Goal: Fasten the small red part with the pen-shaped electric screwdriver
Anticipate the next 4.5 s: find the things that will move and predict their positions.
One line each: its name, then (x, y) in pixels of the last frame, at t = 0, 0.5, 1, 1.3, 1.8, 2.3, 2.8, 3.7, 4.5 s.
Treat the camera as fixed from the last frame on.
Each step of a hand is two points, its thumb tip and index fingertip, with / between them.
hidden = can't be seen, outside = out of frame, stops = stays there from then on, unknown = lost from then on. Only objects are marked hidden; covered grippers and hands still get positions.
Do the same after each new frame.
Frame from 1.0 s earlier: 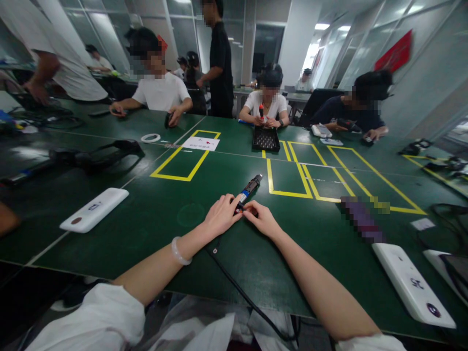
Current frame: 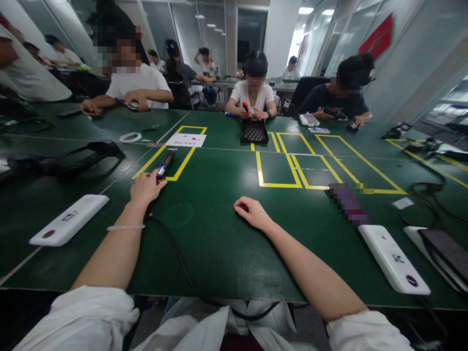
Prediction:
black pen-shaped electric screwdriver: (165, 168) (154, 169) (152, 170) (152, 170) (152, 170) (152, 170) (152, 170) (153, 169) (187, 174)
small red part: hidden (154, 181) (193, 182) (230, 206) (231, 207) (232, 206) (232, 204) (230, 207) (229, 208)
left hand: (167, 180)/(159, 172) (161, 183)/(152, 179) (194, 184)/(195, 182) (231, 208)/(239, 196) (232, 207)/(238, 195) (231, 210)/(233, 206) (231, 208)/(231, 206) (158, 182)/(149, 177) (191, 192)/(182, 183)

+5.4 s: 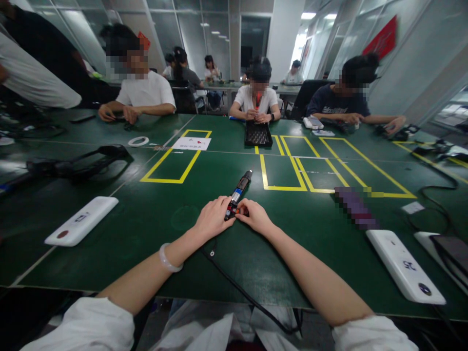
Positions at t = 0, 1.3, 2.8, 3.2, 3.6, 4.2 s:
black pen-shaped electric screwdriver: (238, 193) (192, 178) (163, 179) stops
left hand: (233, 218)/(234, 200) (190, 194)/(186, 181) (235, 218)/(241, 207) stops

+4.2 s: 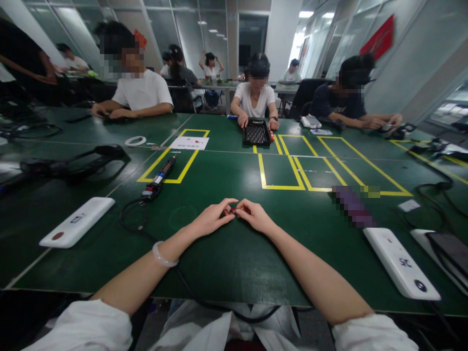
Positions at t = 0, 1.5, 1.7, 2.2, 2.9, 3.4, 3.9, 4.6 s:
black pen-shaped electric screwdriver: (159, 178) (165, 176) (176, 177) (226, 189) (239, 195) (239, 193) (192, 177) (161, 174)
left hand: (234, 216)/(239, 203) (171, 193)/(160, 184) (182, 195)/(173, 184) (223, 212)/(222, 193) (232, 221)/(235, 200) (230, 214)/(232, 197) (189, 193)/(185, 182) (164, 190)/(151, 183)

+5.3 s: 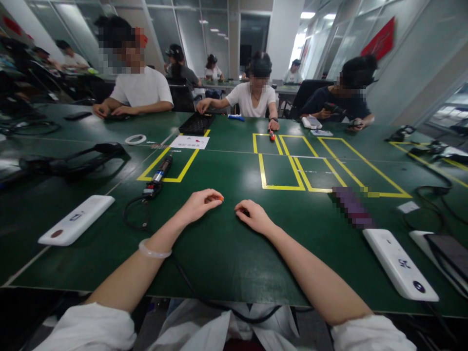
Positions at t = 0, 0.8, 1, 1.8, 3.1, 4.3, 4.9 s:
black pen-shaped electric screwdriver: (159, 175) (159, 175) (159, 175) (159, 175) (216, 183) (242, 193) (205, 177)
small red part: (220, 198) (231, 212) (233, 209) (234, 209) (235, 209) (230, 209) (196, 193)
left hand: (221, 202)/(222, 200) (231, 208)/(234, 208) (234, 213)/(236, 208) (233, 210)/(234, 211) (214, 206)/(211, 191) (234, 216)/(234, 199) (202, 196)/(197, 184)

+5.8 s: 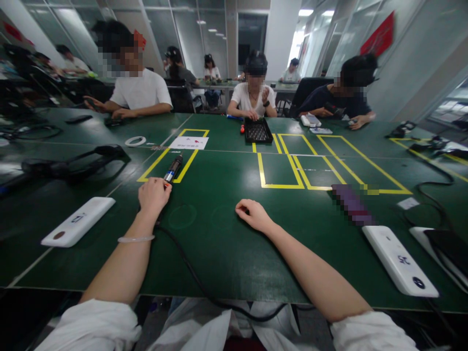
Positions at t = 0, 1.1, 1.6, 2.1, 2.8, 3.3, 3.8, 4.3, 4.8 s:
black pen-shaped electric screwdriver: (172, 173) (168, 176) (168, 176) (168, 176) (168, 176) (170, 174) (178, 175) (228, 188) (236, 192)
left hand: (171, 187)/(167, 187) (232, 216)/(240, 200) (230, 212)/(236, 197) (231, 212)/(238, 196) (223, 200)/(225, 203) (173, 190)/(165, 185) (184, 194)/(175, 183) (225, 211)/(225, 194) (231, 215)/(232, 197)

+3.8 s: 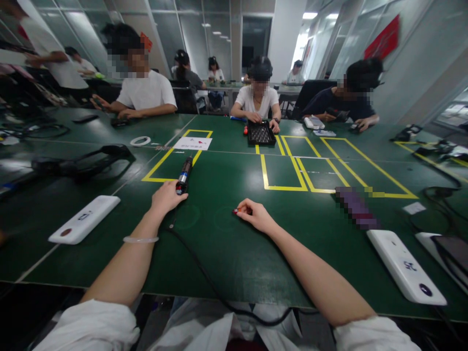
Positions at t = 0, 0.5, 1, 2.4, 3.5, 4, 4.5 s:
black pen-shaped electric screwdriver: (184, 175) (233, 189) (241, 193) (196, 174) (170, 173) stops
small red part: (235, 212) (239, 207) (237, 208) hidden (215, 193) (237, 209) (236, 211)
left hand: (188, 194)/(180, 183) (229, 212)/(229, 195) (235, 216)/(236, 198) (196, 190)/(190, 180) (216, 195)/(217, 193) (238, 213)/(241, 207) (237, 210)/(242, 201)

